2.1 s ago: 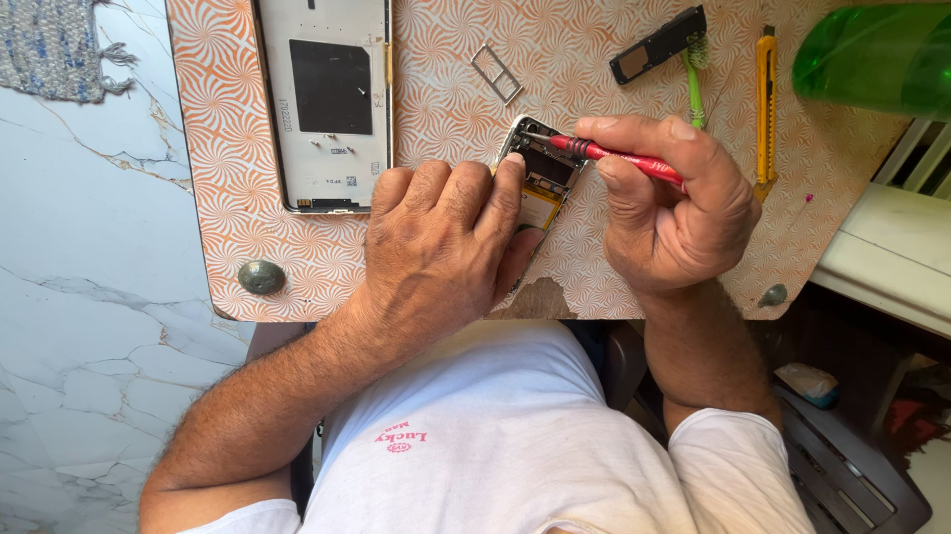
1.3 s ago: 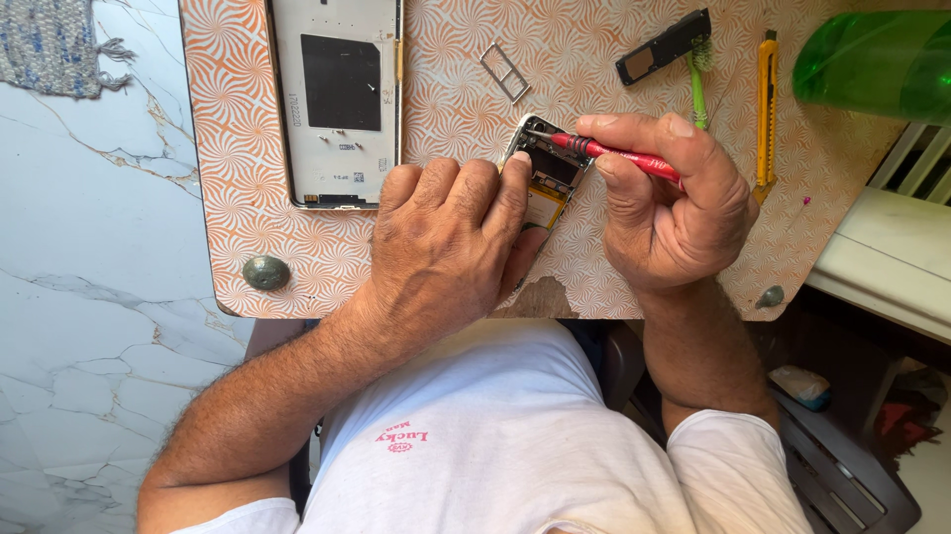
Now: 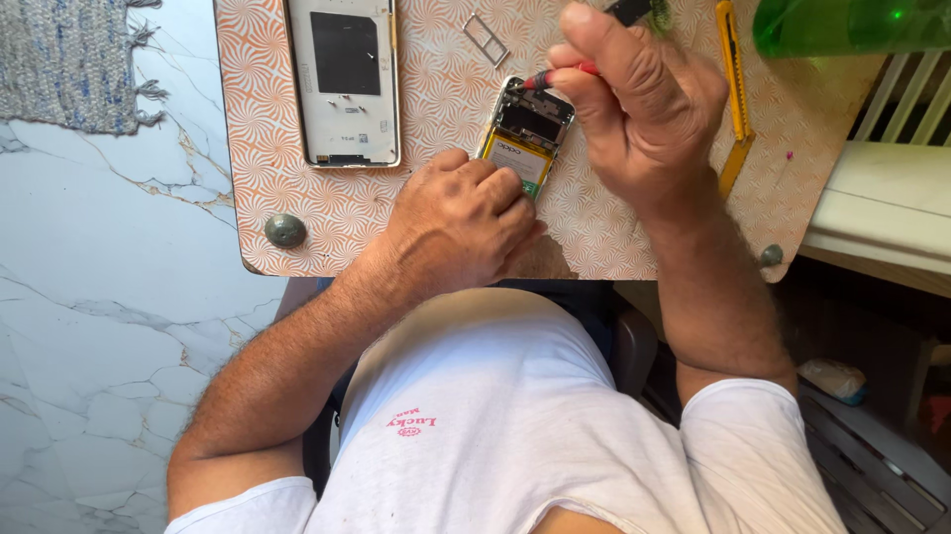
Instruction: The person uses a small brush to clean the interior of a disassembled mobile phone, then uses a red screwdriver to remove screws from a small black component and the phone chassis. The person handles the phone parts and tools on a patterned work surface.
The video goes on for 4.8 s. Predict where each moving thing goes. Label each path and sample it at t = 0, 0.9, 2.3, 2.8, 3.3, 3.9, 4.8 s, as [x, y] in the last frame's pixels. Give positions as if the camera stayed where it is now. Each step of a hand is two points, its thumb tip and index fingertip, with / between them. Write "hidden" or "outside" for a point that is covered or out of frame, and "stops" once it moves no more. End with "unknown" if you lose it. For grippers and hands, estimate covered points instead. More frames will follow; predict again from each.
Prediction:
red screwdriver: [572, 71] [560, 73] [553, 64] [570, 114] [691, 169] [713, 226] [709, 210]
open phone chassis with battery: [519, 156] [512, 154] [511, 152] [508, 163] [566, 207] [577, 248] [568, 238]
left hand: [542, 231]/[513, 216] [529, 226]/[503, 213] [528, 221]/[503, 208] [477, 252]/[480, 212] [510, 227]/[490, 164] [533, 240]/[549, 211] [525, 231]/[541, 203]
right hand: [546, 85]/[573, 14] [535, 78]/[559, 11] [535, 55]/[558, 31] [540, 131]/[553, 85] [611, 180]/[621, 134] [646, 237]/[641, 175] [658, 208]/[625, 167]

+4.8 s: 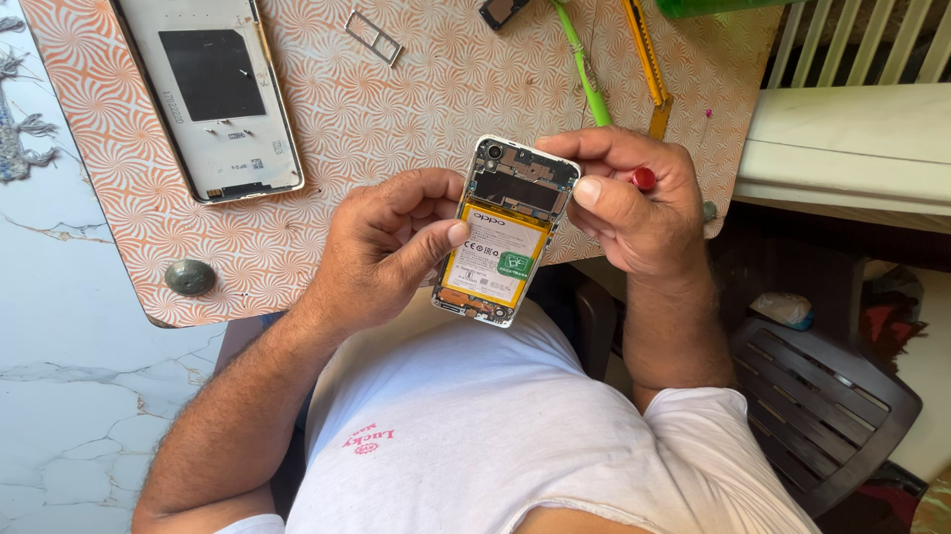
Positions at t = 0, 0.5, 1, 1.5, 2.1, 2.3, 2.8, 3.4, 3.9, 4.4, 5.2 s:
red screwdriver: [639, 181] [653, 176] [660, 171] [668, 185] [649, 121] [689, 131] [604, 134] [710, 109] outside [565, 27] [553, 142]
open phone chassis with battery: [505, 231] [510, 229] [512, 227] [515, 253] [459, 182] [461, 188] [450, 197] [463, 192] stops
small black speaker module: [504, 9] [504, 9] [504, 9] [504, 9] [504, 9] [504, 9] [504, 9] [504, 9] [504, 9] outside [428, 174]
left hand: [462, 229]/[475, 196] [471, 222]/[485, 185] [480, 219]/[490, 181] [482, 238]/[502, 204] [439, 167]/[434, 149] [434, 161]/[421, 146] [466, 212]/[445, 206] [429, 221]/[414, 225] [436, 259]/[438, 201] [416, 214]/[407, 160] [388, 149]/[406, 94]
right hand: [590, 187]/[552, 148] [596, 187]/[569, 147] [603, 179]/[579, 142] [622, 200]/[595, 159] [673, 107]/[636, 105] [700, 143]/[684, 105] [607, 150]/[653, 83] [726, 133]/[776, 39] outside outside [560, 95]/[527, 120]

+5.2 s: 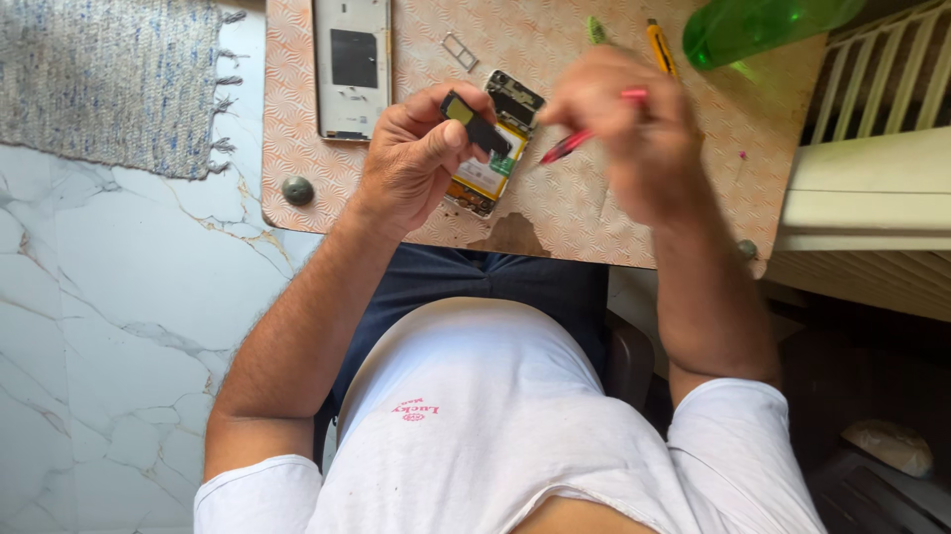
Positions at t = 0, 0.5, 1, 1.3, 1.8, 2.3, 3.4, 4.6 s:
red screwdriver: [582, 135] [514, 156] [506, 141] [519, 142] [516, 165] [512, 184] [527, 181] [539, 182]
small black speaker module: [475, 125] [479, 151] [479, 138] [483, 135] [491, 155] [502, 141] [487, 121] [507, 137]
left hand: [456, 132]/[478, 101] [466, 160]/[490, 123] [480, 133]/[483, 117] [486, 139]/[496, 106] [478, 160]/[495, 124] [486, 167]/[482, 118] [456, 145]/[469, 117] [472, 163]/[492, 103]
right hand: [589, 94]/[564, 118] [523, 168]/[533, 153] [521, 160]/[513, 146] [517, 160]/[526, 136] [527, 177]/[527, 146] [515, 203]/[525, 192] [531, 195]/[542, 178] [536, 193]/[553, 176]

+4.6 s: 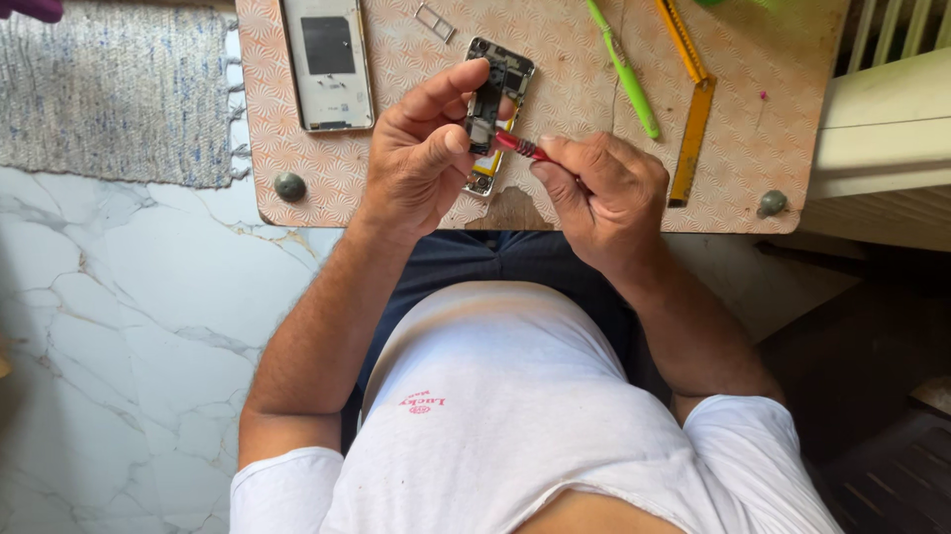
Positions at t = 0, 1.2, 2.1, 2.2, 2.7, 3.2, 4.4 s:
small black speaker module: [486, 108] [503, 122] [498, 131] [497, 131] [499, 132] [499, 126] [498, 138]
left hand: [461, 141]/[478, 74] [522, 189]/[518, 105] [516, 186]/[514, 110] [517, 187]/[513, 107] [519, 186]/[517, 110] [522, 192]/[513, 116] [497, 183]/[506, 139]
right hand: [533, 164]/[549, 144] [543, 166]/[555, 157] [545, 180]/[558, 158] [546, 178]/[563, 162] [544, 170]/[560, 156] [558, 166]/[575, 157] [548, 166]/[565, 166]

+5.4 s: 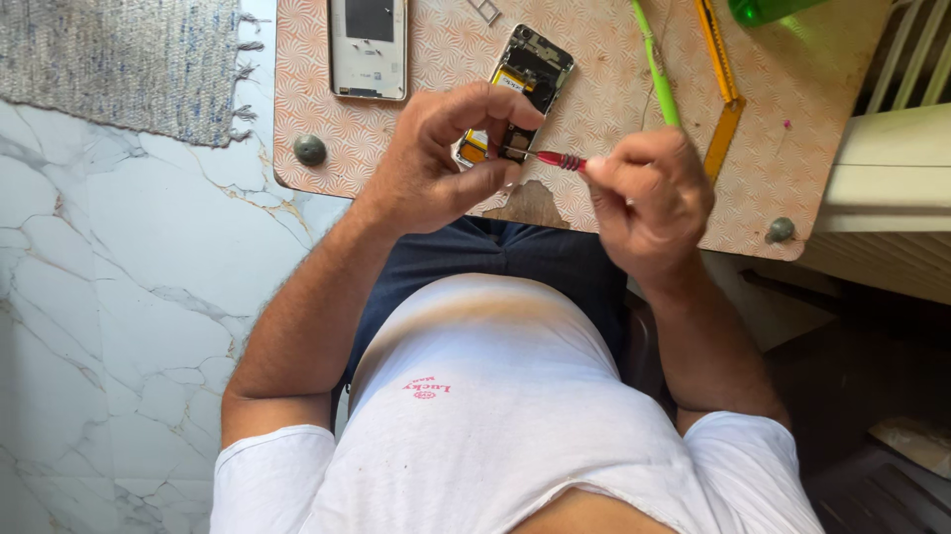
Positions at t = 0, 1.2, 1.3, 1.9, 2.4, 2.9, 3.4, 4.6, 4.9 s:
red screwdriver: [576, 163] [567, 167] [571, 164] [572, 171] [588, 164] [573, 171] [595, 169] [597, 189] [575, 182]
left hand: [515, 171]/[530, 126] [516, 176]/[530, 130] [522, 175]/[531, 129] [515, 176]/[528, 135] [524, 184]/[538, 139] [519, 179]/[535, 134] [524, 184]/[533, 135] [517, 189]/[528, 133] [520, 192]/[531, 135]
right hand: [576, 162]/[596, 166] [563, 172]/[586, 163] [573, 162]/[594, 169] [567, 182]/[586, 161] [587, 168]/[601, 179] [575, 180]/[596, 173] [594, 169]/[603, 183] [585, 188]/[597, 202] [577, 191]/[594, 184]

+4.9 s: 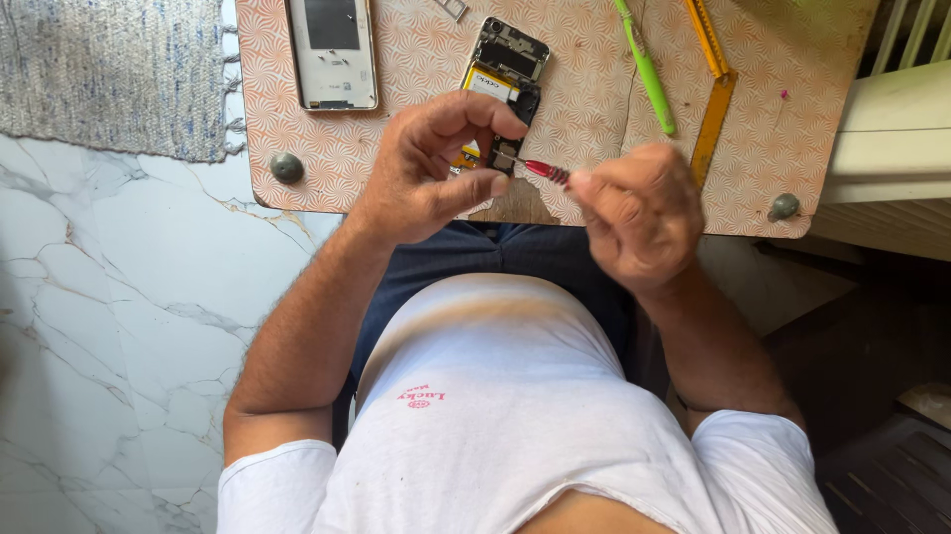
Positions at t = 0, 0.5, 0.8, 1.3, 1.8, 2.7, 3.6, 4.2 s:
red screwdriver: [562, 177] [551, 174] [570, 168] [568, 172] [552, 187] [584, 154] [620, 126] [588, 180]
small black speaker module: [514, 132] [511, 133] [514, 132] [512, 136] [509, 137] [479, 120] [531, 126] [503, 143]
left hand: [506, 191]/[513, 132] [509, 185]/[513, 136] [509, 191]/[515, 138] [507, 194]/[513, 143] [499, 191]/[506, 134] [488, 178]/[490, 112] [496, 165]/[509, 110] [456, 128]/[473, 112]
right hand: [565, 185]/[580, 178] [559, 180]/[574, 174] [567, 177]/[583, 176] [562, 184]/[583, 180] [563, 192]/[568, 200] [588, 163]/[599, 152] [554, 140]/[556, 94] [520, 165]/[529, 145]

